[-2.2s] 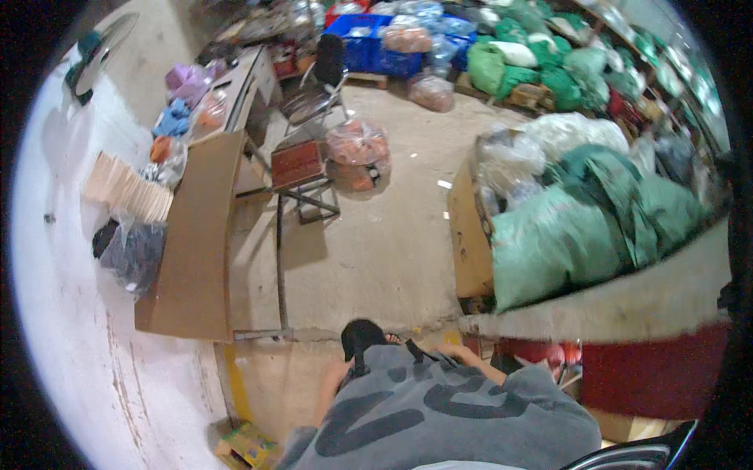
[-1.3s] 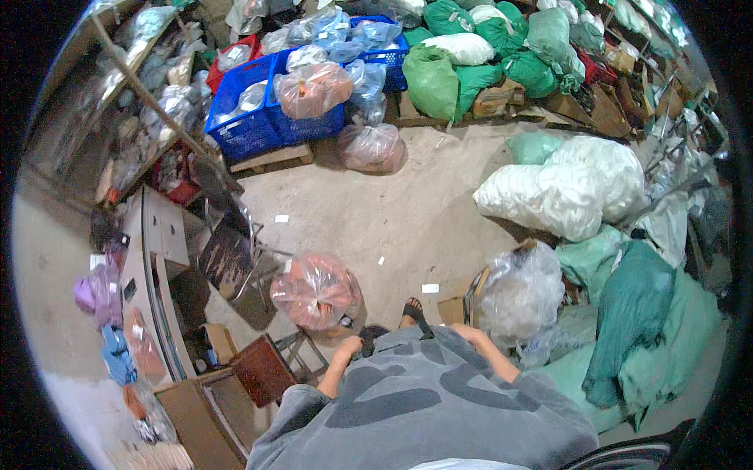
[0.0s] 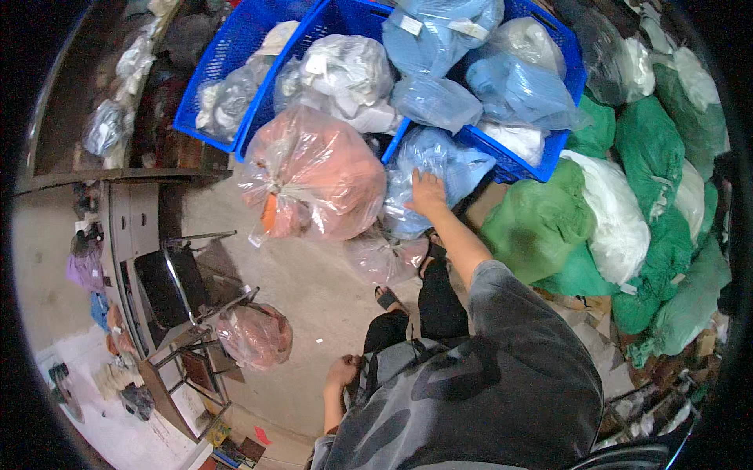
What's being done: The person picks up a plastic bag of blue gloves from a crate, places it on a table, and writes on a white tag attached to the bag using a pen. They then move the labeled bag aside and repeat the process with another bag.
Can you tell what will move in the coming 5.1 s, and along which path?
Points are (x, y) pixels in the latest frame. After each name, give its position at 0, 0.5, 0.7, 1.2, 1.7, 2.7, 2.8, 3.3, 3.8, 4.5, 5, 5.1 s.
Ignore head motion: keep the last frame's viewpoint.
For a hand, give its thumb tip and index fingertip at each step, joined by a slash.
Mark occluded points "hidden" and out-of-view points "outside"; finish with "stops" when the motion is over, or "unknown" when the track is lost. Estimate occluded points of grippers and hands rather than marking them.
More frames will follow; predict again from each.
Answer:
medium plastic bag of blue pieces: (433, 176) (428, 236) (399, 253) (393, 287) (402, 247) (417, 269) (415, 271) (406, 297) (371, 346) (361, 397) (321, 411) (315, 410)
small plastic bag of blue pieces: (435, 102) (435, 102) (435, 102) (446, 115) (482, 241) hidden hidden hidden hidden hidden hidden hidden
large labeled plastic bag of blue pieces: (438, 32) (438, 32) (438, 32) (438, 32) (438, 32) (439, 28) (440, 27) (449, 49) (427, 225) (209, 421) (139, 418) (134, 416)
large plastic bag of stacked blue pieces: (520, 94) (520, 94) (520, 94) (520, 94) (520, 94) (502, 86) (497, 87) (511, 122) (560, 213) (274, 408) (143, 414) (136, 415)
left hand: (359, 359)/(354, 361) (437, 280)/(428, 264) (429, 290)/(427, 277) (409, 307)/(404, 305) (429, 287)/(433, 288) (416, 311)/(419, 314) (415, 314)/(418, 317) (409, 332)/(412, 335) (376, 372)/(379, 370) (371, 415)/(375, 412) (324, 432)/(331, 430) (317, 431)/(324, 430)
right hand: (408, 200)/(417, 179) (422, 288)/(433, 281) (415, 232)/(417, 226) (467, 143)/(471, 150) (448, 253)/(443, 252) outside/(488, 1) (472, 3)/(481, 8) (508, 42)/(512, 47) (637, 95)/(631, 75) (153, 399)/(161, 381) (102, 406)/(102, 397) (97, 405)/(97, 398)

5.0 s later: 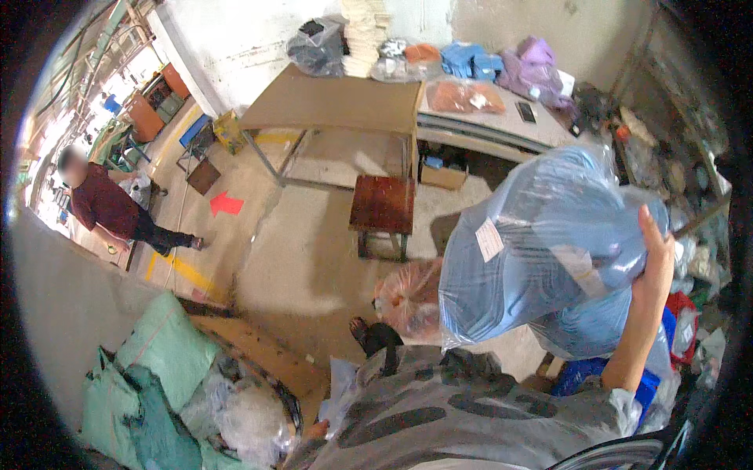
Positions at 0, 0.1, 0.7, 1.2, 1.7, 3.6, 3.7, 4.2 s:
medium plastic bag of blue pieces: (341, 394) (335, 379) (273, 216) (263, 107) (283, 105) (295, 99) (295, 98) (293, 106)
small plastic bag of blue pieces: hidden hidden hidden (258, 71) (296, 77) hidden hidden hidden
large labeled plastic bag of blue pieces: (547, 244) (515, 183) (373, 57) (356, 81) (358, 78) (354, 67) stops
large plastic bag of stacked blue pieces: (588, 323) (569, 261) (401, 68) (400, 91) (402, 89) stops
white paper tag: hidden hidden hidden hidden hidden (473, 70) (488, 78) hidden
left hand: (331, 415)/(329, 419) (323, 399)/(321, 403) (257, 222)/(259, 229) (225, 72)/(227, 74) (299, 80)/(293, 88) (314, 100)/(310, 105) (313, 100)/(310, 105) (312, 96)/(300, 102)
right hand: (647, 209)/(639, 212) (612, 126)/(606, 132) (419, 13)/(420, 18) (392, 53)/(403, 68) (401, 54)/(402, 68) (481, 73)/(477, 69) (491, 81)/(487, 78) (536, 140)/(534, 140)

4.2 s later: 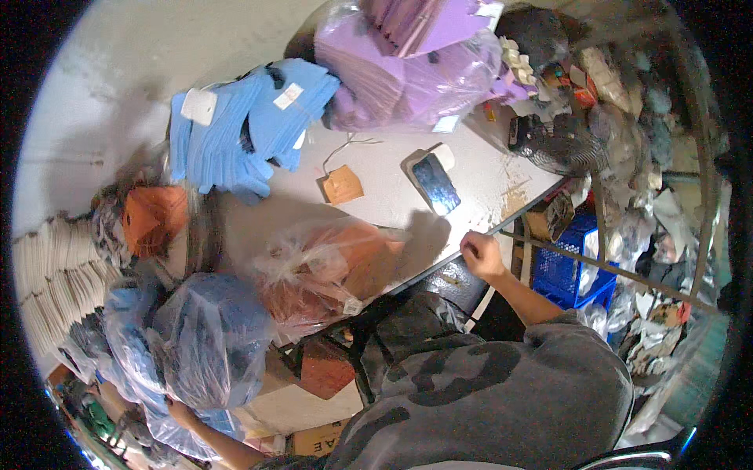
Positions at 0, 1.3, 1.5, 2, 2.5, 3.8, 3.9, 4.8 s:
medium plastic bag of blue pieces: (188, 429) (195, 430) (197, 433) (197, 434) (196, 431) (207, 419) (208, 418) hidden
white paper tag: hidden hidden hidden hidden (414, 235) (481, 326) (487, 337) (506, 354)
black smartphone: (435, 183) (481, 158) (479, 164) (476, 168) stops
left hand: (166, 391)/(166, 395) (174, 379)/(176, 381) (174, 377)/(177, 380) (176, 378)/(178, 380) (177, 389)/(173, 393) (162, 386)/(162, 386) (161, 386)/(160, 386) (159, 353)/(153, 354)
right hand: (467, 247)/(464, 248) (472, 178)/(494, 172) (443, 160)/(457, 138) (435, 153)/(436, 142) (416, 203)/(411, 205) (446, 327)/(445, 321) (452, 342)/(452, 337) (470, 335)/(466, 324)

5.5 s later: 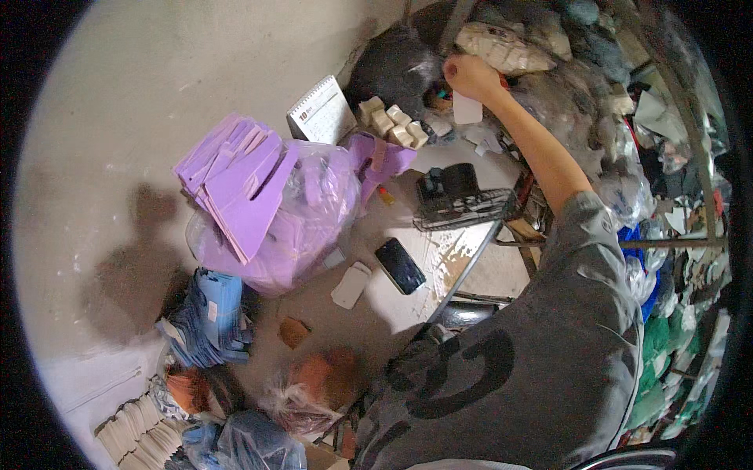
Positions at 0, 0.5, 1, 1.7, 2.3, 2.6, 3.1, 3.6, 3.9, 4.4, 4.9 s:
white paper tag: (467, 108) hidden hidden hidden (267, 468) outside outside outside outside outside outside
blue and white ballpoint pen: hidden hidden hidden (152, 356) (213, 444) outside outside outside outside outside outside
left hand: (207, 429)/(207, 439) outside outside unknown
right hand: (447, 75)/(448, 73) (435, 56)/(438, 51) (337, 50)/(344, 41) (142, 364)/(133, 338) (213, 445)/(208, 439) outside outside outside outside outside outside

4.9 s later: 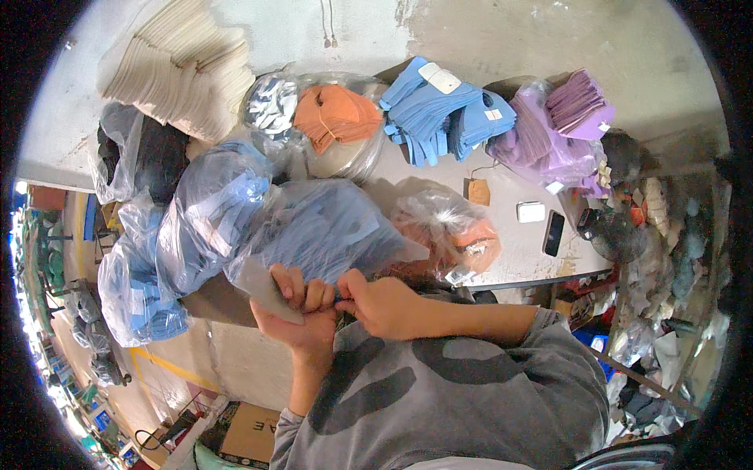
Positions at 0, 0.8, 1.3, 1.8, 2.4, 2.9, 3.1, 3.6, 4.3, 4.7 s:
white paper tag: (268, 290) (305, 260) (304, 272) (305, 273) (305, 273) (306, 271) stops
blue and white ballpoint pen: (341, 301) (382, 256) (336, 243) (327, 261) (331, 255) (329, 254) (330, 251) stops
left hand: (263, 285)/(285, 295) (291, 269)/(293, 269) (290, 276)/(290, 275) (291, 277)/(292, 274) stops
right hand: (341, 306)/(347, 287) (337, 247)/(323, 250) (294, 234)/(303, 249) (285, 252)/(301, 258) (289, 249)/(302, 255) (288, 244)/(304, 254) (288, 242)/(304, 252) (289, 240)/(305, 250) (290, 236)/(305, 247) (292, 233)/(305, 243)

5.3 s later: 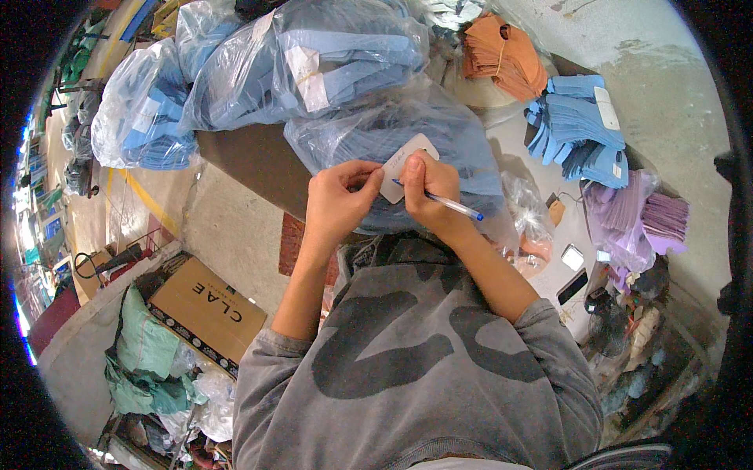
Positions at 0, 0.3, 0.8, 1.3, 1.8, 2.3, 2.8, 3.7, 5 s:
blue and white ballpoint pen: (447, 202) (440, 206) (441, 205) (443, 203) (447, 197) (448, 193) (448, 190) (456, 185) (456, 167)
right hand: (405, 160)/(407, 176) (400, 162)/(403, 179) (401, 163)/(404, 175) (410, 156)/(411, 175) (411, 154)/(410, 170) (417, 148)/(416, 166) (417, 146)/(415, 164) (428, 140)/(426, 161) (436, 130)/(432, 148)

